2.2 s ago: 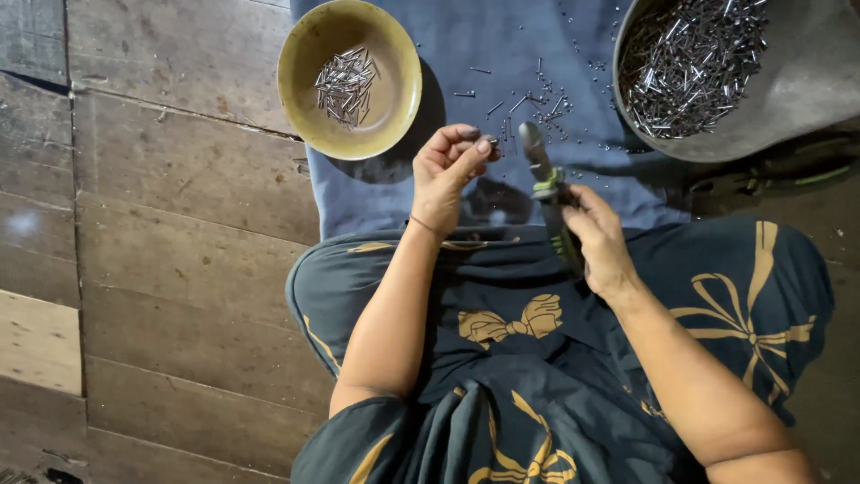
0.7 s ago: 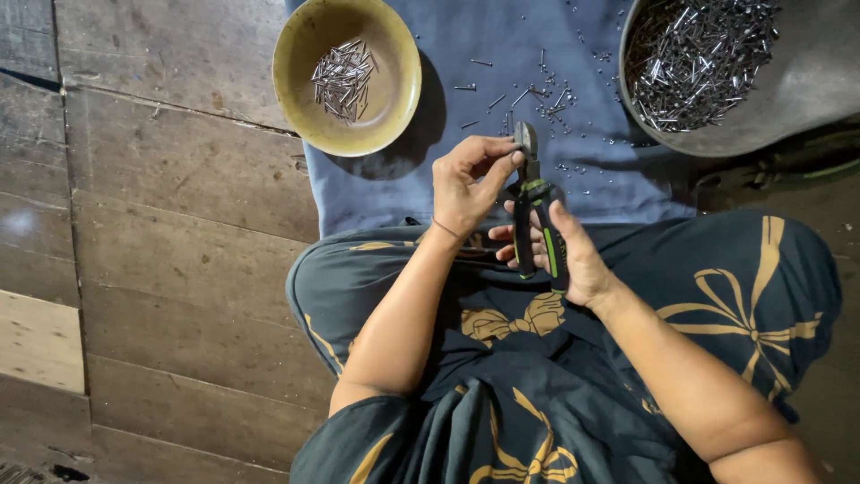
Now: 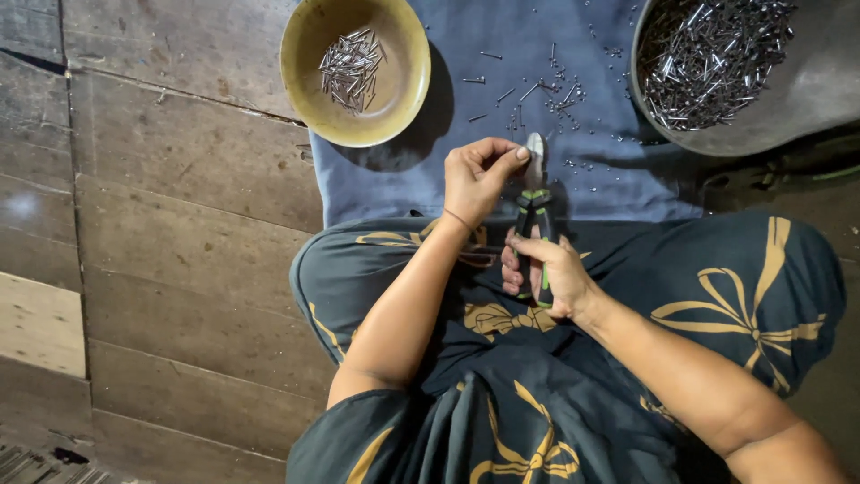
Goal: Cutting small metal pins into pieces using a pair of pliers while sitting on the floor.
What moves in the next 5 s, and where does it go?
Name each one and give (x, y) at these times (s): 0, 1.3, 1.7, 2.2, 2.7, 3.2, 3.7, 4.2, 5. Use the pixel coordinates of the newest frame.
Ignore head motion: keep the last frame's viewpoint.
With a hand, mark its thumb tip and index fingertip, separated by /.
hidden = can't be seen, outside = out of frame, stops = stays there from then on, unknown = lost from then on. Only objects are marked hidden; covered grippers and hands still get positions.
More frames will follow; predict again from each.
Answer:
black and green cutting pliers: (535, 212) (589, 180) (585, 179) (593, 169) (572, 176) (554, 189) (565, 182) (554, 187) (551, 193)
small metal pin: hidden hidden hidden hidden (509, 120) (520, 130) (531, 127) (542, 129) (546, 136)
left hand: (524, 150)/(523, 155) (505, 142)/(501, 127) (507, 140)/(512, 135) (509, 140)/(507, 150) (506, 123)/(510, 116) (522, 137)/(524, 131) (540, 142)/(532, 114) (541, 136)/(536, 129) (541, 138)/(541, 137)
right hand: (508, 237)/(509, 245) (563, 195)/(556, 194) (558, 197)/(555, 194) (560, 197)/(566, 187) (583, 190)/(572, 178) (565, 191)/(559, 186) (584, 183)/(546, 190) (595, 177)/(522, 187) (528, 206)/(525, 223)

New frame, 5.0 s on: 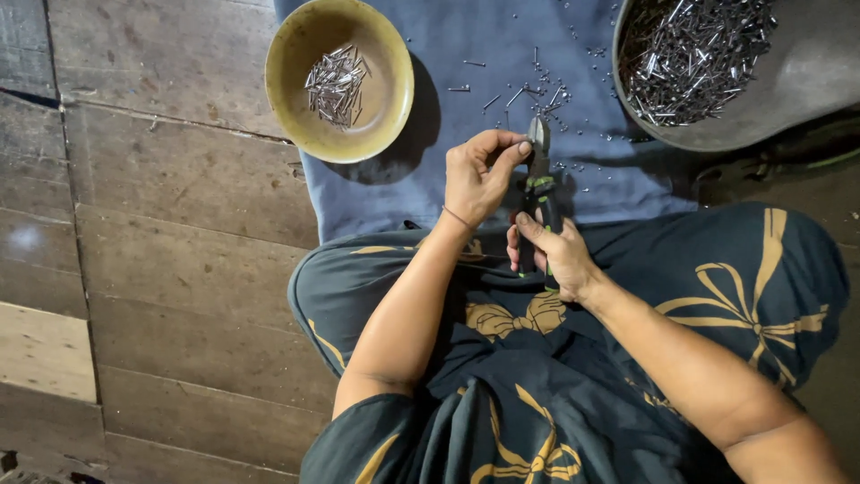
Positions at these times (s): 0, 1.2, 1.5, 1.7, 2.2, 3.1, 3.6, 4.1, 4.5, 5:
black and green cutting pliers: (539, 198) (566, 182) (572, 178) (580, 173) (578, 170) (573, 173) (550, 187) (561, 180) (553, 181) (547, 188)
small metal pin: hidden hidden hidden (515, 131) (527, 135) (549, 142) stops
small metal pin: hidden hidden hidden hidden hidden (515, 120) (509, 125) (528, 124) (529, 124) (536, 131)
left hand: (524, 144)/(524, 143) (517, 150)/(516, 124) (514, 150)/(512, 142) (511, 129)/(508, 117) (516, 145)/(521, 115) (514, 124)/(518, 115) (515, 126)/(502, 88) (528, 134)/(517, 101) (527, 129)/(523, 119) (534, 135)/(530, 131)
right hand: (517, 212)/(514, 228) (542, 199)/(546, 205) (545, 197)/(552, 198) (556, 192)/(558, 195) (554, 190)/(555, 192) (582, 176)/(562, 184) (554, 203)/(559, 179) (573, 180)/(543, 185) (589, 173)/(530, 191) (539, 195)/(516, 216)

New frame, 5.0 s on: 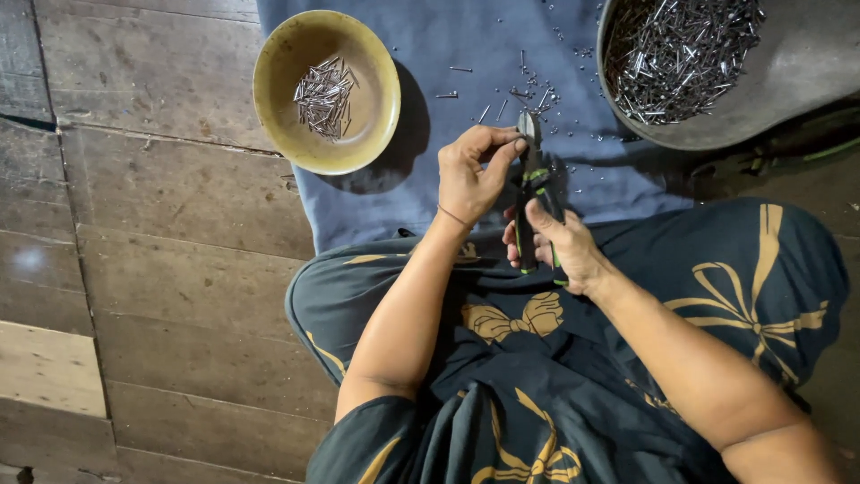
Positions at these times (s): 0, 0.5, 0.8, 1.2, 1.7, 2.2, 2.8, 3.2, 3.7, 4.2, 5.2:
black and green cutting pliers: (536, 192) (530, 201) (541, 193) (549, 188) (552, 183) (530, 185) (537, 185) (536, 181) (533, 188) (530, 196) (562, 175)
small metal pin: (482, 114) (482, 114) (482, 114) (482, 114) (481, 102) (485, 110) (511, 120) (519, 124) (519, 127) (520, 134) hidden
left hand: (520, 140)/(516, 136) (514, 141)/(516, 141) (423, 104)/(426, 102) (479, 112)/(479, 100) (477, 108)/(477, 103) (486, 114)/(485, 105) (511, 127)/(511, 121) (518, 131)/(513, 123) (519, 131)/(513, 134) (522, 136)/(520, 139) (361, 94)/(344, 86)
right hand: (528, 200)/(507, 220) (508, 227)/(508, 237) (522, 213)/(514, 214) (527, 205)/(525, 212) (543, 189)/(527, 203) (536, 204)/(534, 180) (544, 190)/(519, 193) (581, 173)/(507, 183) (521, 198)/(506, 220) (513, 227)/(511, 232) (541, 201)/(533, 199)

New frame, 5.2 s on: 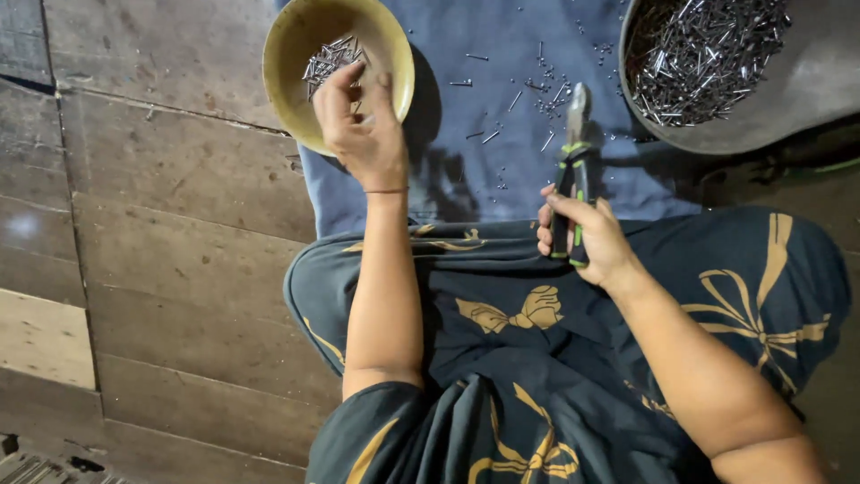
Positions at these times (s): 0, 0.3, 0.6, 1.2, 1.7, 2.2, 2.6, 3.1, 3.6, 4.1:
black and green cutting pliers: (574, 172) (585, 168) (583, 168) (582, 165) (589, 164) stops
left hand: (376, 77)/(359, 66) (451, 133)/(460, 123) (444, 187)/(444, 171) (547, 151)/(543, 91) (436, 128)/(450, 112) (466, 132)/(461, 120) (458, 143)/(448, 120) (480, 124)/(486, 127) (488, 124)/(494, 95) (525, 112)/(558, 65)
right hand: (551, 197)/(543, 195) (557, 192)/(555, 189) (556, 192)/(553, 188) (554, 189)/(553, 186) (558, 186)/(558, 184) (560, 187)/(559, 184) (559, 188)/(558, 185) (557, 188)/(555, 187) (562, 187)/(560, 189) (567, 185)/(565, 187)

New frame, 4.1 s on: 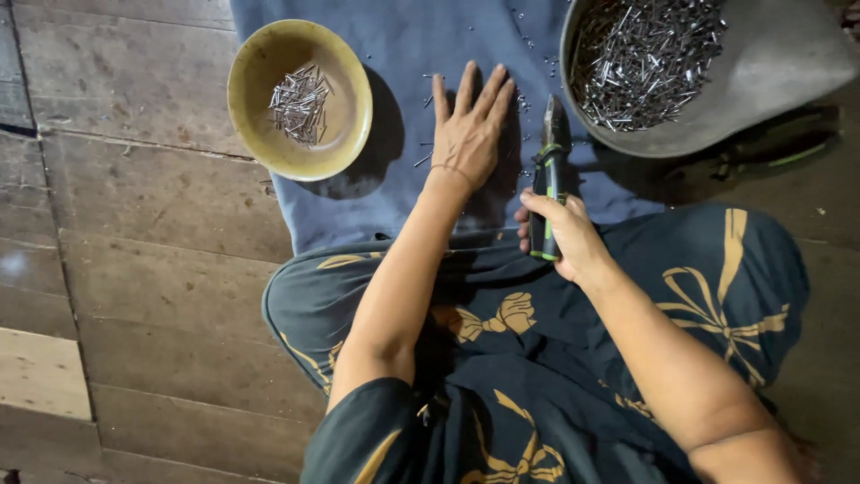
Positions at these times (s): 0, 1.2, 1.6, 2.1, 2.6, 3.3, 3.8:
left hand: (484, 126)/(510, 79) (452, 113)/(440, 78) (494, 119)/(499, 96) (448, 147)/(419, 102) (490, 212)/(456, 160) (441, 125)/(431, 123) (433, 119)/(435, 109)

